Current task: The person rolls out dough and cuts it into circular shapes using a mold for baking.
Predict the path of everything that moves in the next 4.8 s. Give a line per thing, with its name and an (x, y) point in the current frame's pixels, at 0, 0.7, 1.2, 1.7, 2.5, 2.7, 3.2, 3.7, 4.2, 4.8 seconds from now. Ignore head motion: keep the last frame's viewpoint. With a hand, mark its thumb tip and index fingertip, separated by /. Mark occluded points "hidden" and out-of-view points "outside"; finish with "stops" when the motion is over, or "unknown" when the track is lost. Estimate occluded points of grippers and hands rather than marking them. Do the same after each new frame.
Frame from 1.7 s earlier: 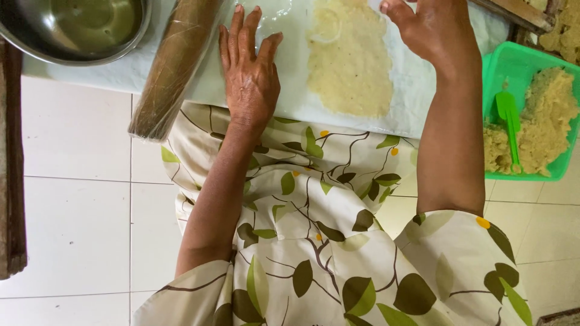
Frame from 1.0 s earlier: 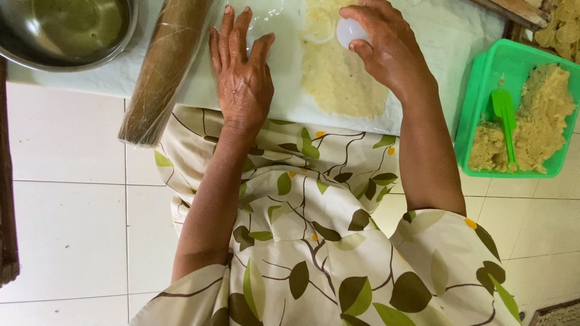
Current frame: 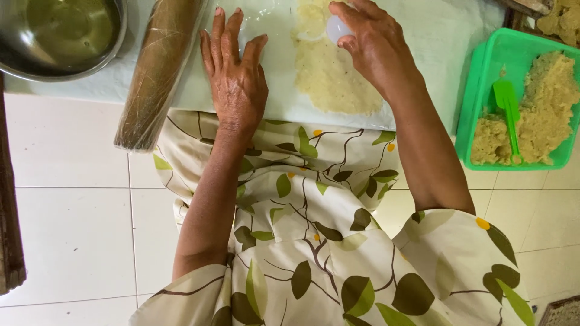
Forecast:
small translucent white round mold: (341, 29) (392, 26) (426, 24) (353, 29) (343, 28) (343, 29) (319, 56) (311, 54) stops
right hand: (340, 37)/outside (390, 12)/(396, 5) (420, 33)/(431, 11) (350, 43)/(350, 8) (341, 40)/(338, 2) (341, 42)/(341, 5) (321, 70)/(312, 33) (312, 69)/(305, 32) stops

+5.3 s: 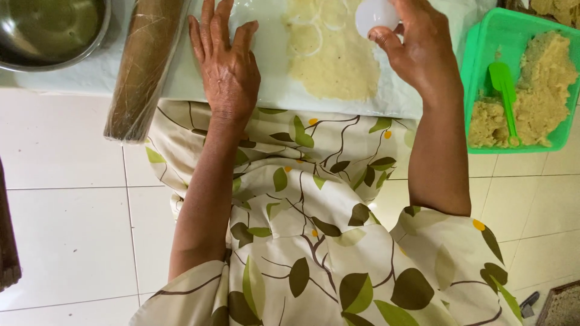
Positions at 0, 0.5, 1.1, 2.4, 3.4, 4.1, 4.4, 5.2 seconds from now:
small translucent white round mold: (375, 17) (338, 46) (335, 42) (418, 17) (366, 26) (364, 23) (363, 28) (313, 70)
right hand: (369, 32)/outside (335, 61)/(335, 22) (333, 58)/(330, 17) (413, 29)/(423, 12) (359, 39)/(363, 1) (358, 37)/outside (360, 39)/outside (314, 85)/(307, 49)

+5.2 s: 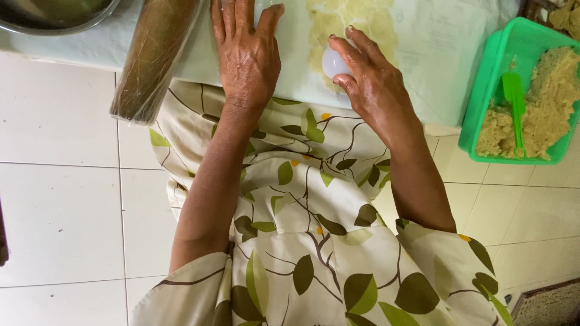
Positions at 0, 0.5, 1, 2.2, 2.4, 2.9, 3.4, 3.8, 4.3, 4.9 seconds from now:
small translucent white round mold: (336, 62) (338, 60) (338, 59) (379, 75) (374, 74) (374, 72) (376, 67) (376, 74) (488, 60) (415, 61)
left hand: (262, 31)/(274, 6) (262, 33)/(274, 8) (262, 32)/(275, 9) (258, 35)/(276, 17) (261, 36)/(276, 14) (260, 37)/(278, 11) (261, 36)/(278, 14) (257, 37)/(276, 16) stops
right hand: (335, 79)/(333, 40) (333, 78)/(333, 39) (334, 78)/(335, 38) (374, 90)/(382, 53) (369, 88)/(374, 51) (368, 87)/(374, 50) (370, 85)/(377, 49) (370, 87)/(378, 51) (474, 74)/(501, 45) (403, 74)/(423, 39)

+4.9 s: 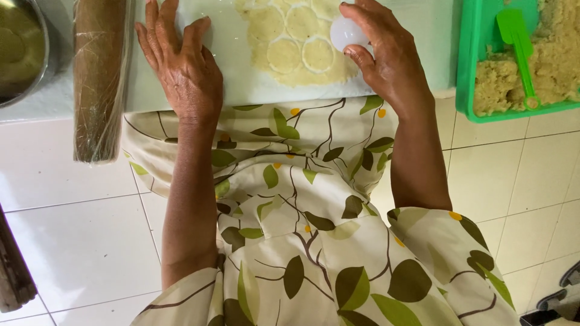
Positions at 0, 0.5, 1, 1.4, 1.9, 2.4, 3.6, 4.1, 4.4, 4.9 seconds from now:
small translucent white round mold: (349, 34) (342, 31) (338, 33) (337, 35) (338, 34) (426, 9) (434, 36) (430, 36) (425, 32) (425, 32)
right hand: (344, 50)/(345, 8) (338, 46)/(339, 2) (336, 49)/outside (334, 48)/(336, 0) (334, 47)/(338, 6) (422, 26)/outside (426, 49)/(443, 23) (422, 42)/(443, 13) (386, 71)/(389, 63) (315, 84)/(331, 80)

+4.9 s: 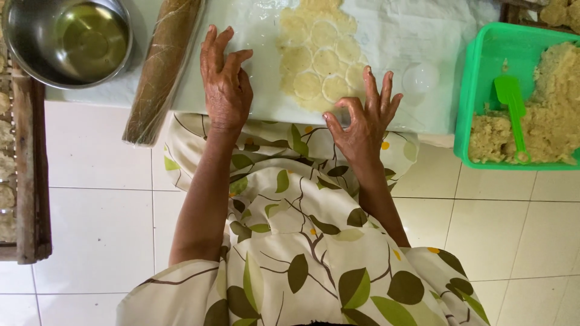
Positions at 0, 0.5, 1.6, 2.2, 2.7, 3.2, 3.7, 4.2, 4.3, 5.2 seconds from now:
strip of excess yellow dough: (315, 106) (306, 104) (323, 108) (324, 102) (325, 105) (329, 107) (333, 107) (325, 105) stops
right hand: (326, 112)/(339, 111) (303, 115)/(302, 108) (344, 121)/(331, 114) (325, 108)/(331, 110) (322, 111)/(336, 108) (325, 105)/(328, 105) (357, 116)/(348, 109) (343, 115)/(327, 102) stops

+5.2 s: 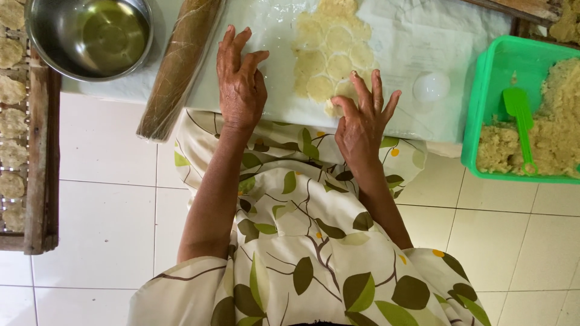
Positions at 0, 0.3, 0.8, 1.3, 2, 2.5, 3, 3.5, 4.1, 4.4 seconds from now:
strip of excess yellow dough: (332, 108) (343, 117) (356, 112) (379, 105) (385, 100) (369, 90) (374, 88) (372, 89) (372, 84) (374, 82)
right hand: (350, 116)/(336, 106) (364, 127)/(349, 118) (346, 116)/(362, 113) (397, 106)/(394, 102) (393, 103)/(399, 100) (381, 84)/(380, 82) (396, 83)/(391, 84) (384, 104)/(395, 93) (379, 85)/(389, 79) (415, 82)/(393, 70)

